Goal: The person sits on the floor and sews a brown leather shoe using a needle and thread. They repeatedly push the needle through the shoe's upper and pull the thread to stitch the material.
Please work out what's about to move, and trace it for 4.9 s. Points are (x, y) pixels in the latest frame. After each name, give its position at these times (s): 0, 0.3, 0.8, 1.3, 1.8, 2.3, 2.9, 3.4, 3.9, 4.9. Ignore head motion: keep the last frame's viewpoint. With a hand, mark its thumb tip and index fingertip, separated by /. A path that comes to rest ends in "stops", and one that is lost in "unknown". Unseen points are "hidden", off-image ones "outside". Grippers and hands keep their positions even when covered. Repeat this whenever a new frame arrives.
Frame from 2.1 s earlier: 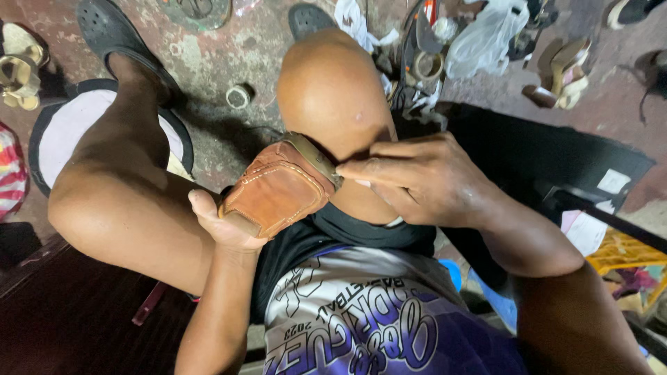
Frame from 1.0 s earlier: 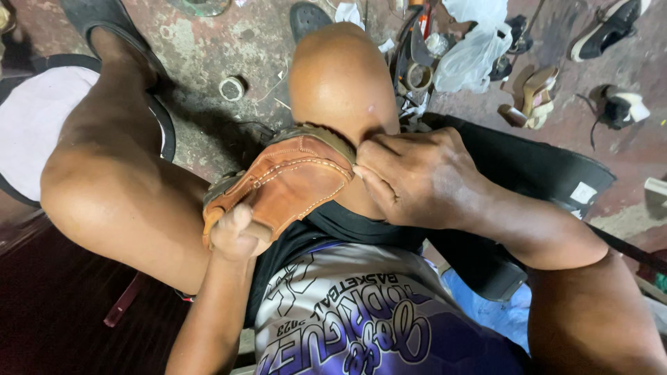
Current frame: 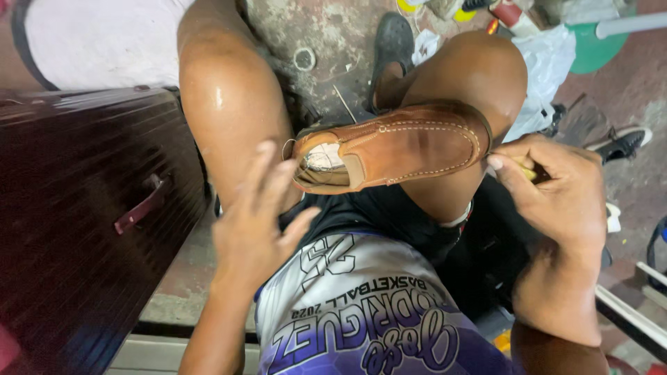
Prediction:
brown leather shoe: (388, 149) (413, 147) (418, 153) (415, 159) (404, 150) (400, 151) (401, 149) (389, 149) (376, 143) (370, 156)
yellow-handled stitching awl: (524, 171) (551, 171) (558, 177) (550, 179) (542, 179) (540, 179) (540, 183) (541, 192) (533, 185) (499, 177)
thin sewing thread: (302, 158) (288, 176) (337, 175) (353, 158) (345, 164) (334, 161) (344, 177) hidden hidden hidden
left hand: (309, 216)/(283, 174) (262, 179)/(250, 174) (284, 162)/(289, 152) (345, 161)/(340, 150) (334, 161)/(328, 146) (316, 159)/(309, 150) (331, 190)/(324, 185) (349, 166)/(364, 161) (351, 159)/(368, 142) (361, 159)/(374, 144)
right hand: (494, 158)/(500, 153) (524, 160)/(528, 160) (530, 166)/(534, 169) (523, 168)/(528, 167) (511, 168)/(518, 167) (506, 168)/(515, 167) (504, 173)/(511, 163) (515, 184)/(516, 168) (534, 190)/(530, 183) (482, 181)/(490, 170)

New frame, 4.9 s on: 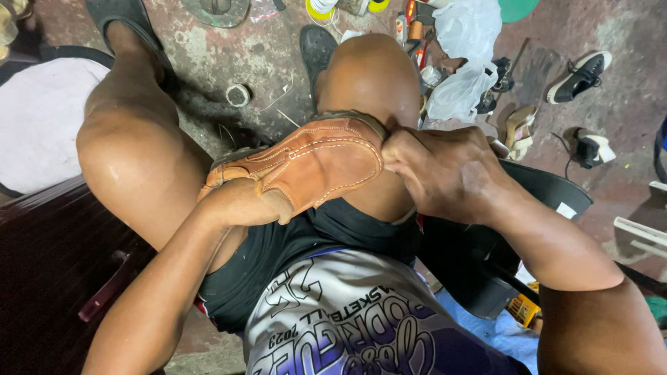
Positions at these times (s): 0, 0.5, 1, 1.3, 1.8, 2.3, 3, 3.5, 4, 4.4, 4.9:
brown leather shoe: (300, 169) (299, 166) (291, 162) (286, 160) (287, 162) (316, 138) (335, 129) (350, 123) (350, 123) (350, 123) (306, 150)
yellow-handled stitching awl: (408, 156) (394, 156) (400, 141) (388, 143) (438, 122) hidden hidden (450, 157) (442, 158) (451, 141) (453, 159)
thin sewing thread: hidden hidden hidden hidden (394, 136) (405, 135) (413, 141) (405, 141) (412, 145) (411, 131) (414, 167)
left hand: (291, 174)/(302, 155) (287, 175)/(297, 155) (280, 174)/(287, 155) (270, 177)/(276, 157) (245, 190)/(258, 170) (401, 168)/(400, 131) (412, 166)/(410, 136) (385, 143)/(389, 135) (408, 143)/(421, 119) (396, 135)/(408, 110) (398, 181)/(440, 115)
right hand: (394, 165)/(394, 152) (392, 162)/(402, 147) (383, 152)/(414, 134) (381, 153)/(406, 144) (416, 126)/(454, 121) (417, 141)/(456, 139) (409, 141)/(435, 144) (431, 150)/(401, 147) (415, 149)/(409, 153) (413, 150)/(417, 127) (419, 171)/(424, 164)

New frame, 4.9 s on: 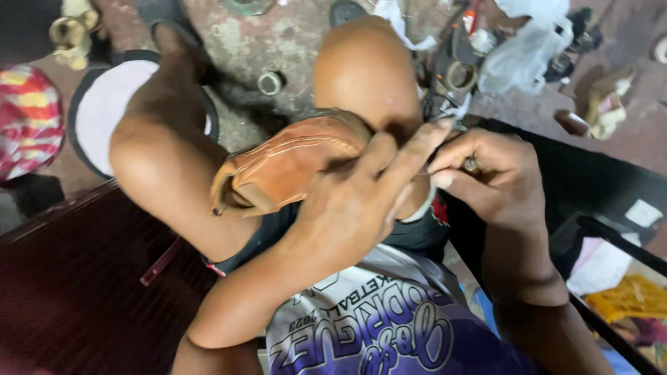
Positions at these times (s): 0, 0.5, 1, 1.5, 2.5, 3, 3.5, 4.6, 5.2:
brown leather shoe: (287, 165) (288, 166) (295, 158) (308, 163) (317, 158) (313, 163) (316, 160) (309, 161) (310, 161)
yellow-handled stitching awl: (470, 165) (456, 164) (442, 164) (428, 164) (432, 157) (428, 159) (429, 159) (396, 171) (404, 171)
thin sewing thread: (421, 174) (418, 168) (415, 162) (410, 167) (245, 202) (209, 211) hidden (225, 212) (412, 108)
left hand: (402, 188)/(439, 122) (435, 185)/(448, 120) (394, 173)/(410, 123) (252, 184)/(236, 171) (251, 206)/(215, 217) (163, 232)/(154, 241) (279, 189)/(261, 173) (245, 195)/(231, 221) (277, 199)/(271, 195)
right hand: (431, 176)/(438, 168) (640, 15)/outside (427, 153)/(427, 128) (393, 185)/(412, 131) (380, 164)/(405, 122) (384, 162)/(413, 125) (386, 156)/(415, 117) (352, 186)/(371, 121) (374, 166)/(384, 175)

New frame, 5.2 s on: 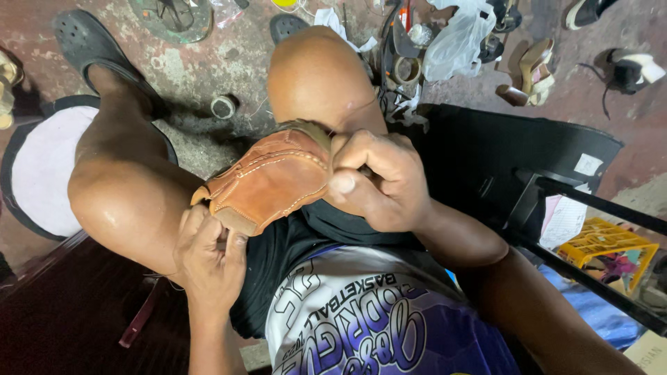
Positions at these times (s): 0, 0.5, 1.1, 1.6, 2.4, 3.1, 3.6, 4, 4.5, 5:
brown leather shoe: (269, 179) (279, 178) (289, 166) (270, 173) (279, 174) (267, 180) (263, 181) (262, 182) (265, 182) (272, 184)
yellow-handled stitching awl: (365, 171) (368, 168) (397, 160) (421, 153) (382, 163) (352, 170) (351, 172) (338, 161) stops
thin sewing thread: (360, 106) (356, 111) (374, 112) (360, 134) (356, 142) (364, 117) (364, 117) (364, 117) (364, 117) hidden
left hand: (246, 223)/(238, 219) (241, 245)/(244, 228) (223, 175)/(279, 142) (178, 179)/(258, 146) (191, 181)/(271, 143) (175, 185)/(257, 155) (174, 187)/(255, 157) (183, 200)/(247, 164) (217, 217)/(261, 160) (235, 224)/(270, 165)
right hand: (333, 173)/(346, 179) (344, 156)/(359, 160) (367, 156)/(372, 167) (425, 124)/(400, 130) (398, 129)/(369, 125) (361, 172)/(338, 156) (357, 169)/(333, 156) (372, 176)/(339, 155) (371, 170)/(346, 156) (363, 166)/(359, 161)

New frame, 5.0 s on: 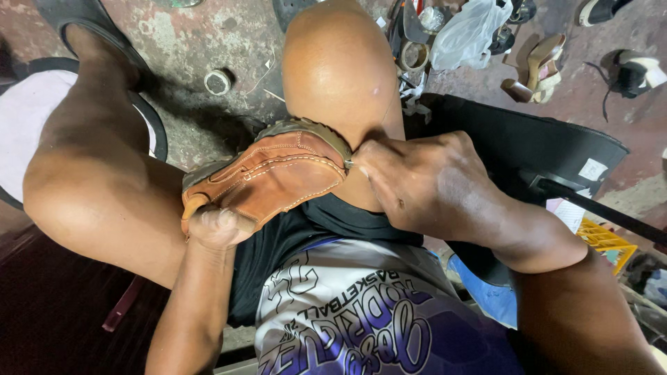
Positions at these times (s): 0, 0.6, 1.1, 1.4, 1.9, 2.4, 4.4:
brown leather shoe: (269, 177) (270, 181) (240, 191) (239, 185) (268, 189) (261, 181) (302, 161)
yellow-handled stitching awl: (356, 164) (378, 181) (338, 232) (338, 232) (338, 232) (338, 232) (399, 124)
thin sewing thread: hidden hidden hidden hidden outside hidden (388, 143)
left hand: (227, 220)/(267, 156) (208, 212)/(229, 198) (70, 324)/(86, 329) (206, 254)/(199, 225) (24, 297)/(18, 304) (240, 233)/(235, 201) (283, 186)/(264, 151)
right hand: (375, 167)/(371, 161) (360, 176)/(366, 167) (257, 250)/(207, 237) (260, 220)/(250, 216) (307, 199)/(299, 202) (292, 201)/(284, 198) (397, 105)/(395, 98)

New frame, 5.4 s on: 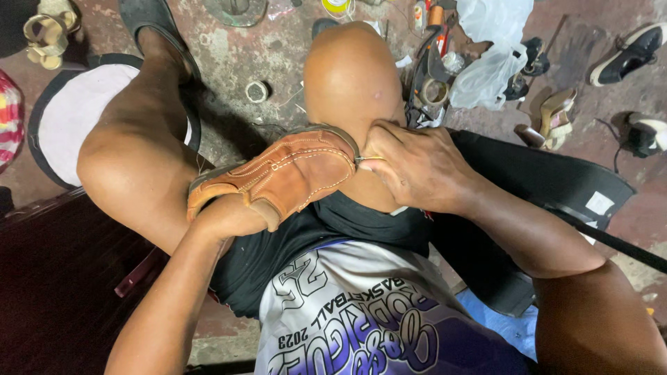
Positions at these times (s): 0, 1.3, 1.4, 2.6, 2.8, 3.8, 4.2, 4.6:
brown leather shoe: (279, 177) (279, 164) (278, 165) (274, 168) (285, 157) (267, 149) (301, 127) (283, 131)
yellow-handled stitching awl: (371, 158) (370, 143) (370, 142) (375, 128) (436, 102) (450, 134) (458, 150) (382, 91)
thin sewing thread: hidden hidden hidden (364, 135) (385, 120) (369, 112) (374, 123) (377, 131)
left hand: (283, 189)/(284, 165) (271, 188)/(275, 168) (270, 188)/(274, 167) (251, 211)/(260, 205) (236, 226)/(239, 211) (358, 138)/(361, 107) (366, 152)/(389, 102) (369, 164)/(355, 93)
right hand: (366, 167)/(379, 151) (378, 158)/(384, 138) (370, 152)/(380, 135) (375, 140)/(412, 111) (404, 111)/(450, 93) (370, 141)/(379, 127) (411, 161)/(412, 159) (410, 100)/(414, 98)

